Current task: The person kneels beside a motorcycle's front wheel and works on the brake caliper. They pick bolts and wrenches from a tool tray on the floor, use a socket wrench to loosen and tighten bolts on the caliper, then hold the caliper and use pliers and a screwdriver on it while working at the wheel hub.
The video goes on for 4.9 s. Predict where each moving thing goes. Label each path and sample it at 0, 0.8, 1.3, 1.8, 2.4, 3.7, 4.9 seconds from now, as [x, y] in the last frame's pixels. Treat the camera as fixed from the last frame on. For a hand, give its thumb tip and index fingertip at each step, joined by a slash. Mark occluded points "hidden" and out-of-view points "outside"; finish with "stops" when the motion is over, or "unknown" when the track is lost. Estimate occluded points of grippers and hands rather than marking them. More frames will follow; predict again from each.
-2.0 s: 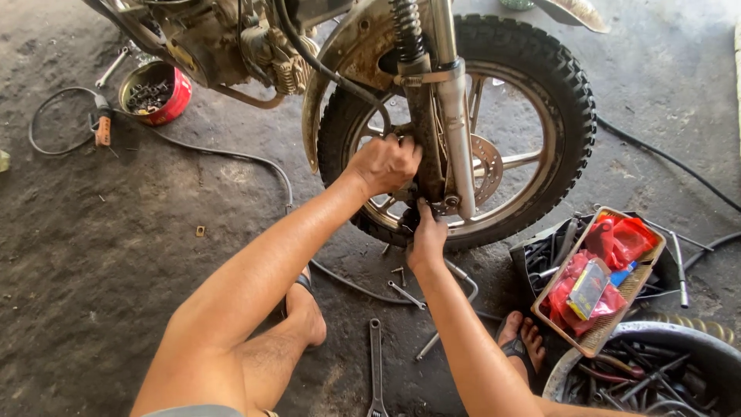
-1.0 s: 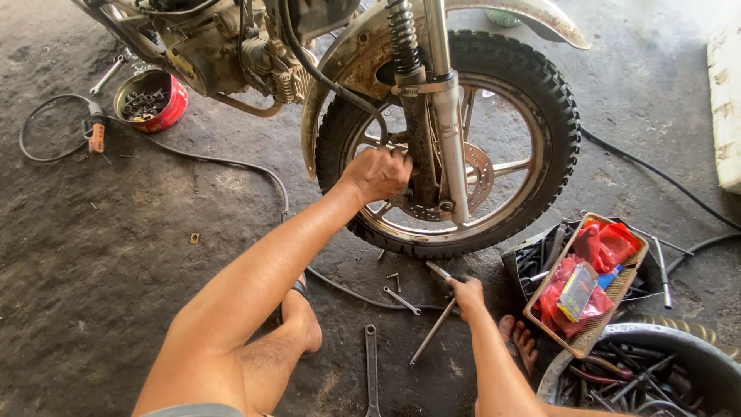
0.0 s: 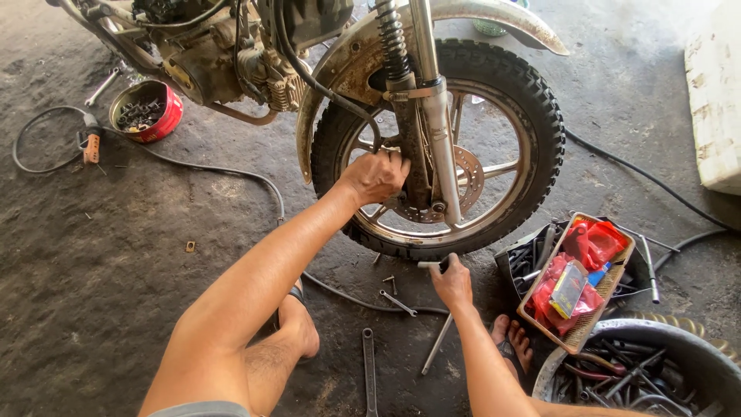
metal brake caliper: [389, 192] [379, 184] [383, 178] [382, 173] [387, 171] stops
short silver socket: [428, 264] [396, 178] hidden hidden hidden [387, 186] [386, 197]
left hand: [395, 166]/[388, 168] [395, 163]/[389, 185] [382, 160]/[395, 180] [381, 164]/[393, 176] [391, 163]/[405, 172] [393, 165]/[405, 174] [397, 164]/[407, 167]
right hand: [432, 263]/[444, 263] [404, 177]/[409, 181] [392, 161]/[390, 175] [397, 167]/[400, 178] [390, 183]/[403, 188] [394, 184]/[410, 173] [397, 207]/[402, 190]

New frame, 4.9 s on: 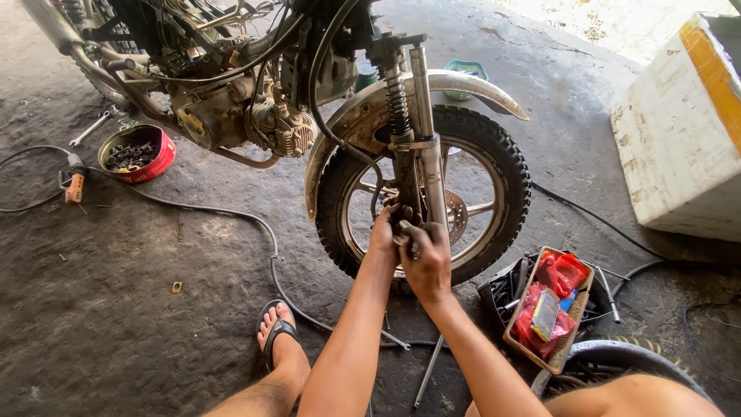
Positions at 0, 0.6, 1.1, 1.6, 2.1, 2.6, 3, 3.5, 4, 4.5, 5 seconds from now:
short silver socket: [406, 228] [415, 247] [408, 249] [407, 251] [405, 253] [404, 256] [408, 252] [406, 250] [403, 249] [412, 283] [424, 315]
left hand: [396, 204]/[405, 207] [409, 321]/[402, 315] [395, 244]/[404, 253] [405, 234]/[410, 244] [402, 235]/[402, 240] [400, 233]/[399, 241] [402, 232]/[406, 240] [399, 232]/[404, 238] [396, 229]/[399, 241] [397, 234]/[406, 237] [407, 229]/[414, 236]
right hand: [405, 240]/[410, 225] [429, 252]/[425, 253] [415, 246]/[409, 251] [409, 246]/[412, 253] [404, 249]/[414, 241] [405, 258]/[413, 245] [401, 255]/[416, 241] [403, 253]/[412, 241] [395, 254]/[409, 242] [407, 278]/[411, 275] [438, 302]/[446, 299]

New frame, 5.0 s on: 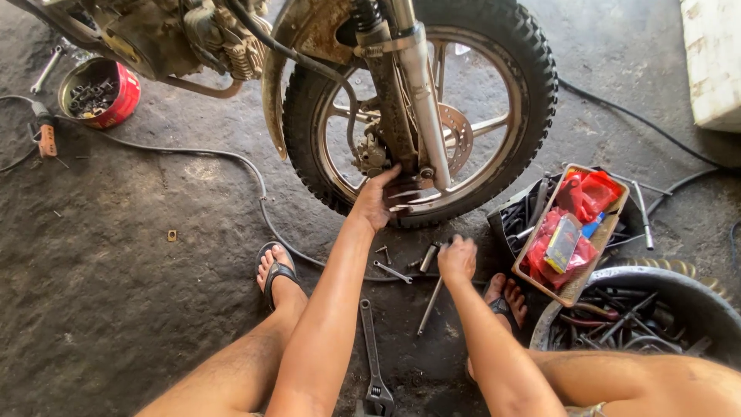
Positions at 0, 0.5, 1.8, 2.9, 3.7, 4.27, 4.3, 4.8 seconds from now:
metal brake caliper: [370, 156] [370, 156] [370, 156] [370, 156] [370, 156] [370, 156] [369, 154] [355, 162]
short silver socket: [428, 257] hidden [410, 241] hidden [429, 262] stops
left hand: [397, 167]/[408, 174] [399, 165]/[399, 170] [399, 167]/[411, 175] [394, 177]/[403, 183] [419, 266]/[400, 255] [381, 159]/[345, 143] [388, 158]/[345, 143] [366, 163]/[333, 142]
right hand: [444, 243]/[452, 239] [422, 244]/[432, 235] [405, 240]/[408, 231] [410, 191]/[408, 190] [427, 226]/[430, 227] [387, 194]/[385, 185] [385, 193]/[383, 184] [376, 193]/[370, 184]

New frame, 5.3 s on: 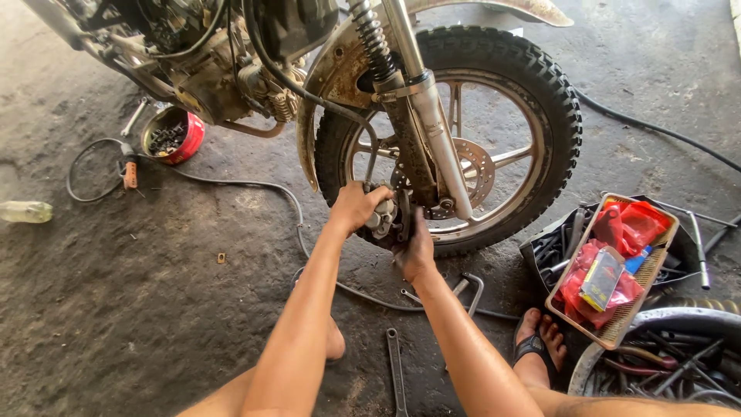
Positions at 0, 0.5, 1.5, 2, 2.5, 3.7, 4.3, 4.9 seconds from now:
metal brake caliper: [383, 215] [383, 198] [384, 205] [378, 208] [380, 207] [381, 208] stops
metal caliper bracket: [402, 217] [400, 263] [411, 282] stops
gray oblong brake pad: hidden hidden [405, 215] [414, 215] hidden [372, 378] stops
gray wide brake pad: hidden hidden hidden [436, 207] [452, 213] [459, 287] stops
left hand: [390, 192]/[371, 201] [392, 168]/[389, 181] [391, 175]/[397, 196] [387, 182]/[387, 203] [390, 185]/[385, 206] [389, 180]/[394, 189] [401, 185]/[394, 184] [391, 182]/[398, 193]
right hand: [413, 210]/[397, 208] [395, 266]/[401, 263] [384, 234]/[417, 190] [455, 198]/[425, 188] [461, 213]/[451, 230] [397, 227]/[402, 220] [379, 215]/[394, 206] [630, 168]/[657, 144]

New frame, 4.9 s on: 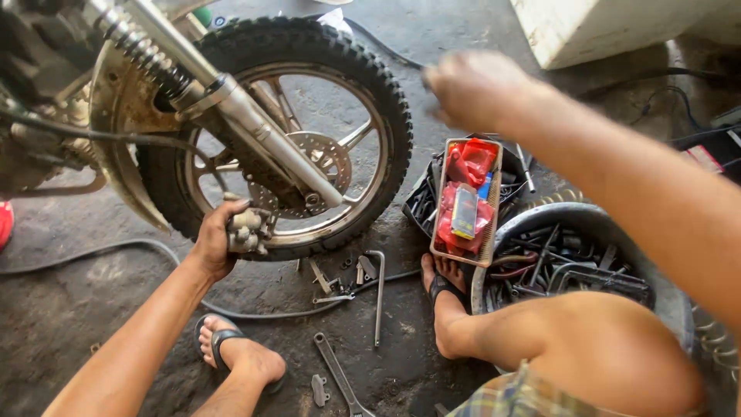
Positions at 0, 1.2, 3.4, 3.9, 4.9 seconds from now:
metal brake caliper: [247, 228] [242, 244] [248, 233] [235, 242] [234, 243]
plastic basket with red packets: [467, 202] [427, 257] [372, 276] stops
red-handled pliers: [512, 265] [512, 265] [506, 208] [321, 253] [313, 250]
left hand: [239, 203]/[254, 210] [233, 218]/[258, 229] [236, 202]/[251, 216] [228, 211]/[241, 223] [232, 211]/[244, 230]
right hand: [429, 116]/[441, 87] [453, 271]/[450, 264] [490, 226]/[483, 204] [337, 266]/[323, 241] [322, 262]/[301, 233]

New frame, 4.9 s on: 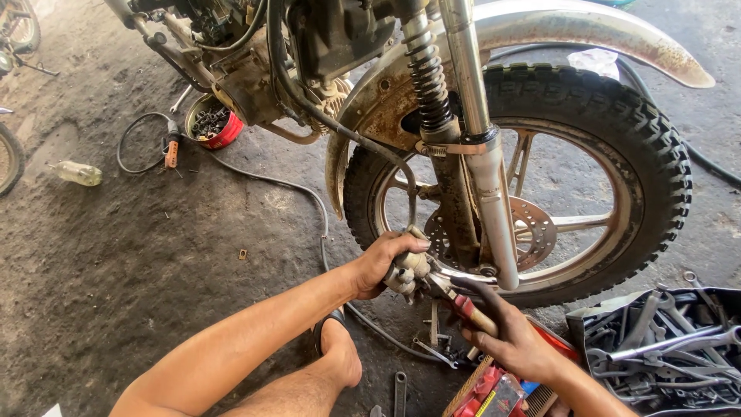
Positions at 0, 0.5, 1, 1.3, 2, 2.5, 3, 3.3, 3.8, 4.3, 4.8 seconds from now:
red-handled pliers: [460, 303] [448, 305] [446, 304] [445, 302] [442, 292] [444, 283] [444, 282] [440, 295] [444, 300] [444, 294] [447, 302]
left hand: [423, 240]/[421, 262] [429, 246]/[422, 248] [428, 243]/[422, 245] [426, 241]/[423, 244] [423, 237]/[423, 242] [420, 230]/[423, 238] [420, 226]/[427, 238] [420, 236]/[421, 246] stops
right hand: [471, 333]/[463, 285] [462, 335]/[454, 292] [452, 330]/[449, 289] [452, 329]/[455, 280] [448, 312]/[457, 282] [451, 304]/[465, 280] [454, 300]/[469, 275] [448, 318]/[459, 295] [444, 328]/[440, 317] [444, 320]/[441, 312] [460, 336]/[448, 319]

